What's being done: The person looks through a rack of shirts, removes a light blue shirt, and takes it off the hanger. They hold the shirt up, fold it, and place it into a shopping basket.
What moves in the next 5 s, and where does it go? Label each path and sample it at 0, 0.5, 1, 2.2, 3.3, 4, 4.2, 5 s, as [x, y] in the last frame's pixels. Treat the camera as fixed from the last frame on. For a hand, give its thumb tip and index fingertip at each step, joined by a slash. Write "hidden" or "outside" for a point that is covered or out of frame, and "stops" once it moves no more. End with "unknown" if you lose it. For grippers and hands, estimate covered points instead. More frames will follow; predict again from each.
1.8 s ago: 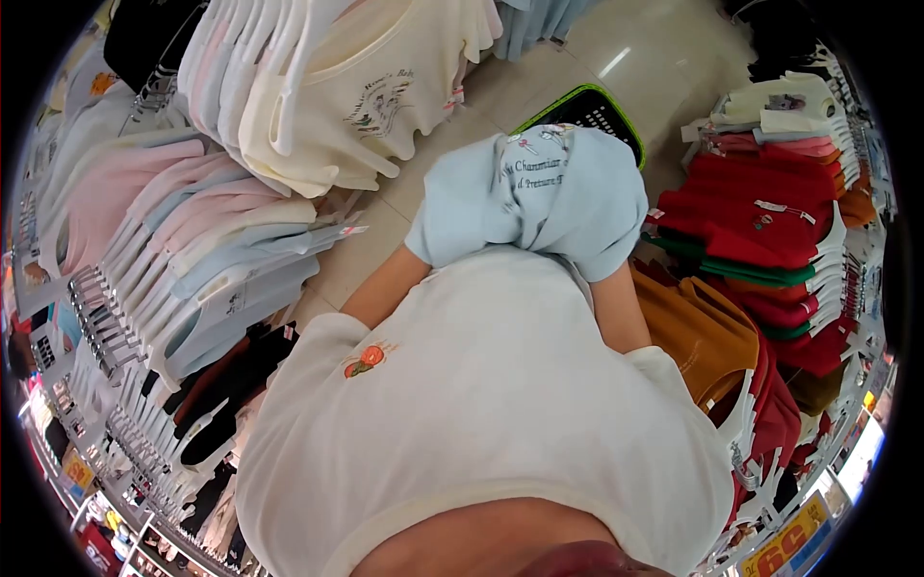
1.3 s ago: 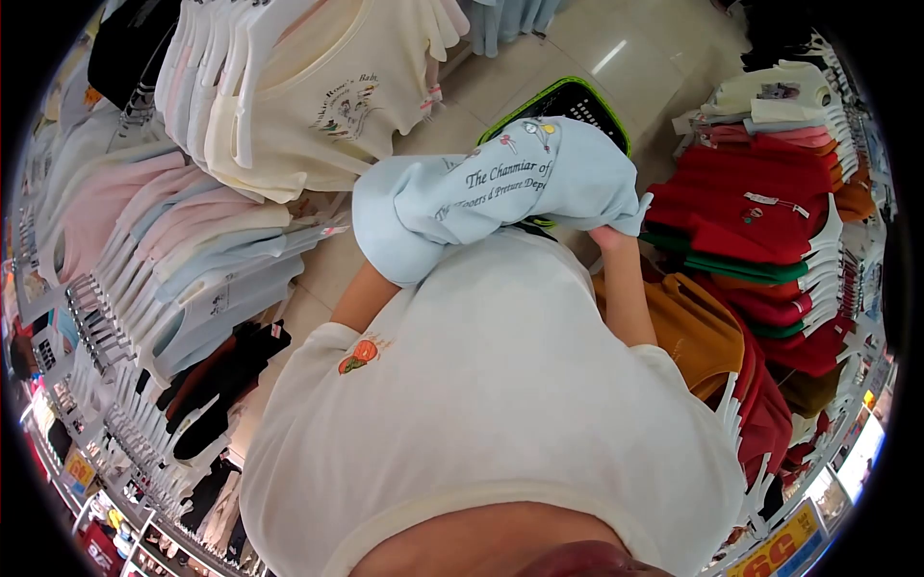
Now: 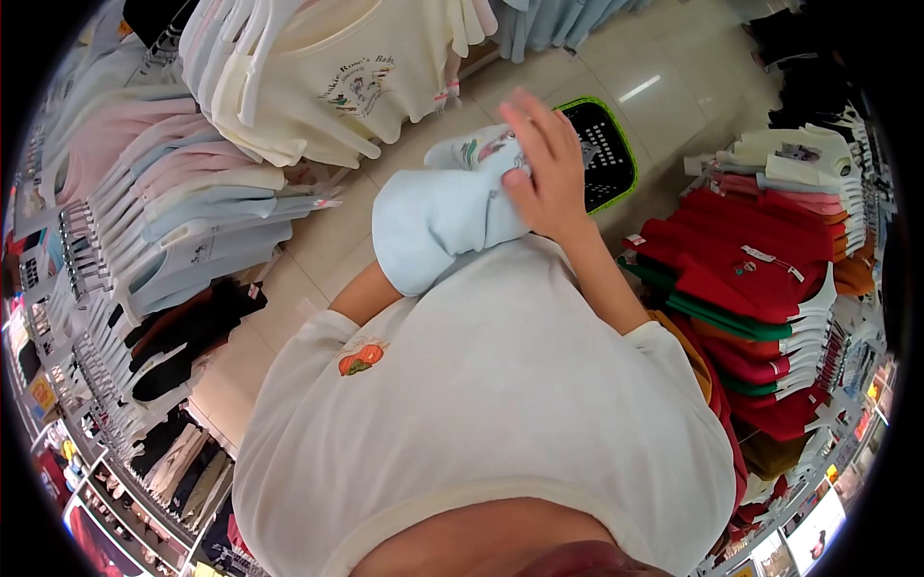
light blue printed T-shirt: [455, 202] [485, 210] [438, 192] [429, 188] [456, 165] [450, 142] [461, 140] [456, 151]
right hand: [511, 168]/[516, 108] [557, 126]/[502, 132] [543, 151]/[551, 145] [525, 187]/[510, 155] [528, 74]/[527, 74] [556, 68]/[542, 77] [542, 57]/[530, 63] [524, 152]/[523, 125]

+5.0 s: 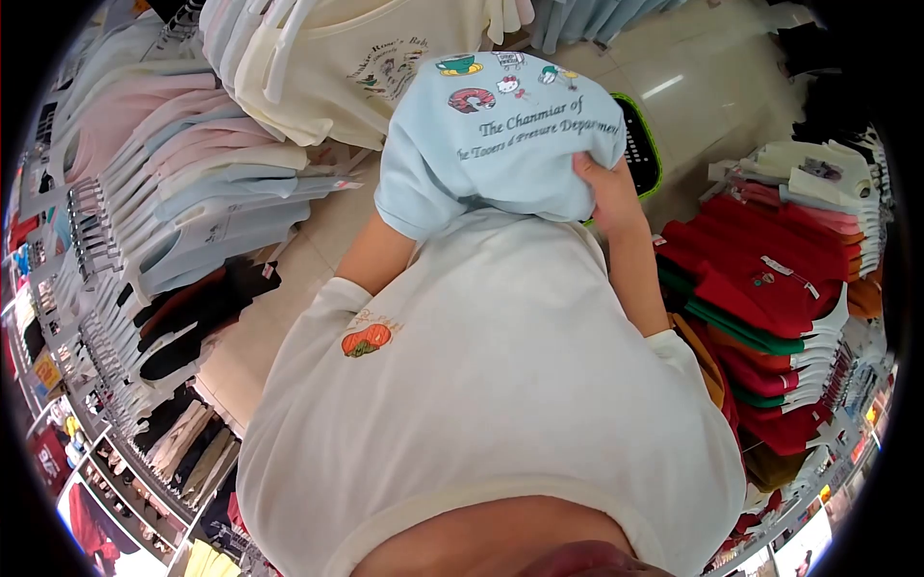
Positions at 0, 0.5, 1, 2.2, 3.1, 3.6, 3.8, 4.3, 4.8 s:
light blue printed T-shirt: [498, 141] [484, 162] [468, 177] [524, 171] [517, 155] [515, 153] [509, 151] [519, 182] [520, 133]
left hand: [496, 157]/[496, 116] [475, 192]/[465, 147] [447, 209]/[428, 165] [502, 193]/[498, 153] [465, 148]/[469, 123] [421, 117]/[446, 109] [411, 118]/[436, 104] [503, 171]/[513, 159] [529, 153]/[540, 111]
right hand: [567, 148]/[566, 120] [584, 168]/[566, 135] [592, 173]/[573, 140] [564, 200]/[550, 149] [588, 180]/[576, 131] [630, 152]/[598, 115] [600, 148]/[592, 120] [493, 229]/[494, 193] [537, 244]/[517, 193]

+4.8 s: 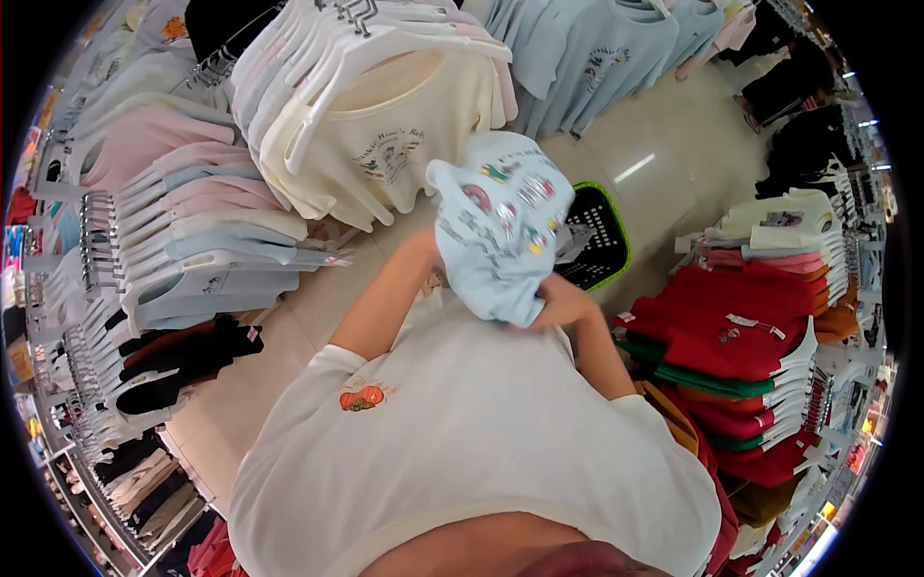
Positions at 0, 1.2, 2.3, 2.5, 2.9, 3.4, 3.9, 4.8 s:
light blue printed T-shirt: [501, 224] [480, 251] [416, 212] [410, 212] [401, 241] [510, 270] [554, 281] [489, 255]
left hand: [508, 242]/[519, 205] [496, 242]/[499, 237] [353, 209]/[381, 166] [311, 221]/[344, 181] [292, 250]/[329, 204] [541, 391]/[568, 355] [493, 251]/[486, 241] [450, 254]/[437, 243]
right hand: [513, 318]/[497, 276] [514, 271]/[510, 242] [474, 273]/[472, 245] [494, 258]/[492, 225] [515, 270]/[498, 245] [516, 204]/[527, 203] [594, 214]/[558, 198] [515, 272]/[508, 248]

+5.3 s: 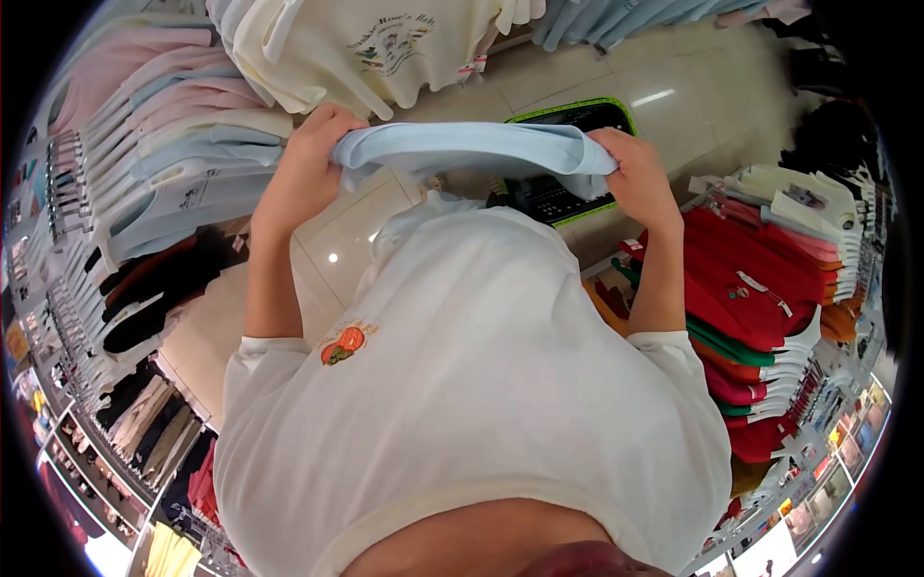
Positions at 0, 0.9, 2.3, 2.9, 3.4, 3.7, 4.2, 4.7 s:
light blue printed T-shirt: [474, 149] [463, 174] [441, 230] [453, 237] stops
left hand: [343, 153]/[364, 127] [342, 222]/[354, 200] [358, 292]/[348, 287] [356, 299]/[349, 290] [370, 308]/[364, 280] [364, 293]/[360, 288] [388, 291]/[373, 252] [384, 269]/[384, 246]
right hand: [603, 158]/[582, 138] [603, 205]/[583, 184] [548, 282]/[549, 246] [581, 281]/[585, 266] [593, 278]/[600, 270] [574, 286]/[586, 276] [564, 282]/[557, 259] [575, 268]/[571, 257]

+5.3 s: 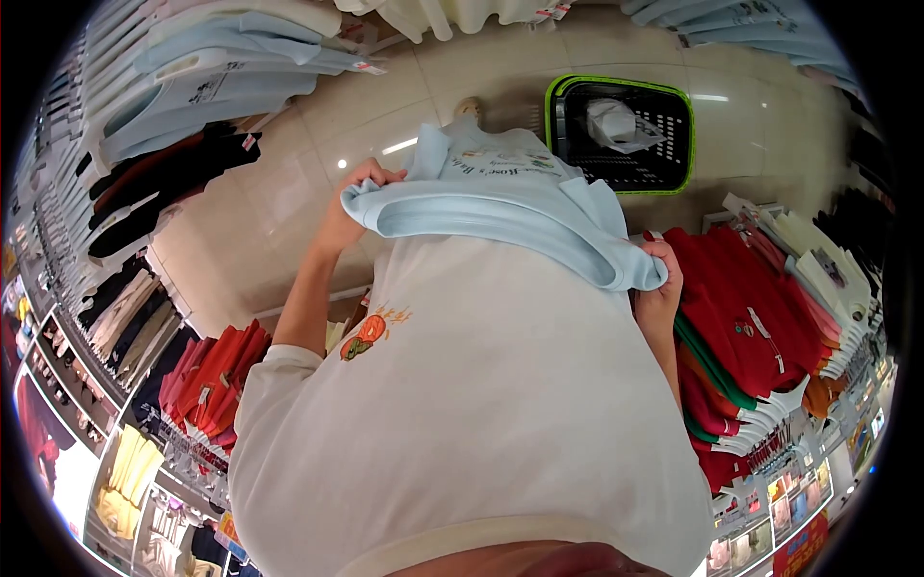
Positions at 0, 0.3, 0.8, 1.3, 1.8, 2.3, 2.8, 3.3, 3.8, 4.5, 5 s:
light blue printed T-shirt: [502, 202] [516, 160] [397, 270] [506, 131] [594, 181] [596, 117] [579, 233] [487, 246] [529, 220] [501, 185] [460, 178]
left hand: [395, 197]/[378, 189] [394, 119]/[401, 112] outside [533, 32]/[586, 45] [651, 138]/[674, 100] [564, 128]/[559, 91] [495, 292]/[509, 307] [419, 100]/[510, 85] [546, 177]/[563, 159] [527, 187]/[539, 191] [483, 199]/[495, 209]
right hand: [637, 261]/[635, 252] [657, 199]/[656, 181] [489, 407]/[458, 385] [581, 97]/[595, 68] [580, 126]/[590, 96] [634, 131]/[634, 103] [593, 265]/[596, 216] [529, 281]/[530, 255] [560, 248]/[579, 220] [542, 166]/[535, 142] [508, 186]/[473, 143]

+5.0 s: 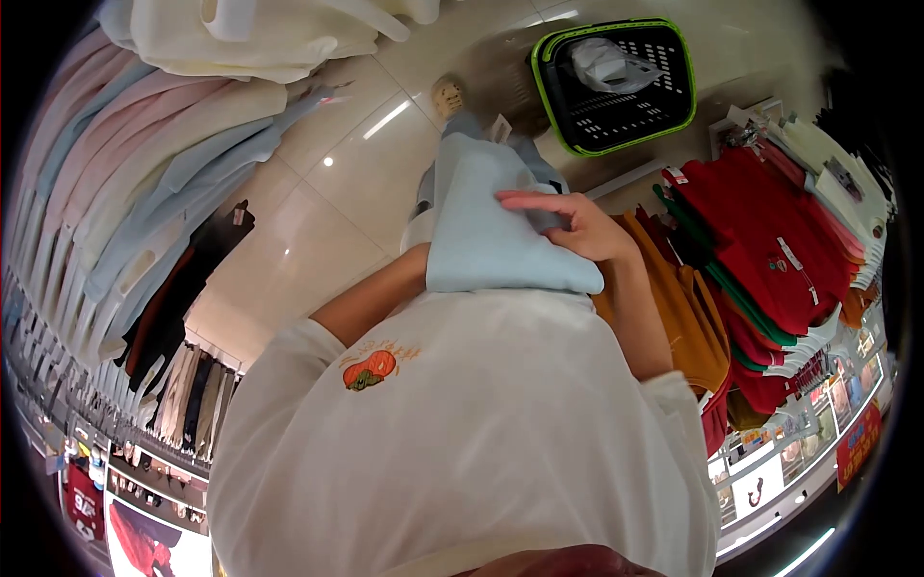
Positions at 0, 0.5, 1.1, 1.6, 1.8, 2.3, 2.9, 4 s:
light blue printed T-shirt: [498, 231] [490, 240] [461, 288] [467, 292] [483, 257] [503, 178] [554, 127] [661, 190]
left hand: [526, 242]/[536, 238] [490, 234]/[501, 233] [439, 273]/[446, 277] [445, 251]/[456, 256] [460, 208]/[474, 216] [401, 168]/[401, 167] [509, 89]/[555, 102] unknown
right hand: [554, 236]/[508, 204] [511, 207]/[476, 230] [488, 298]/[479, 271] [473, 292]/[450, 281] [494, 244]/[471, 233] [514, 162]/[489, 154] [555, 137]/[526, 125] [684, 232]/[672, 191]

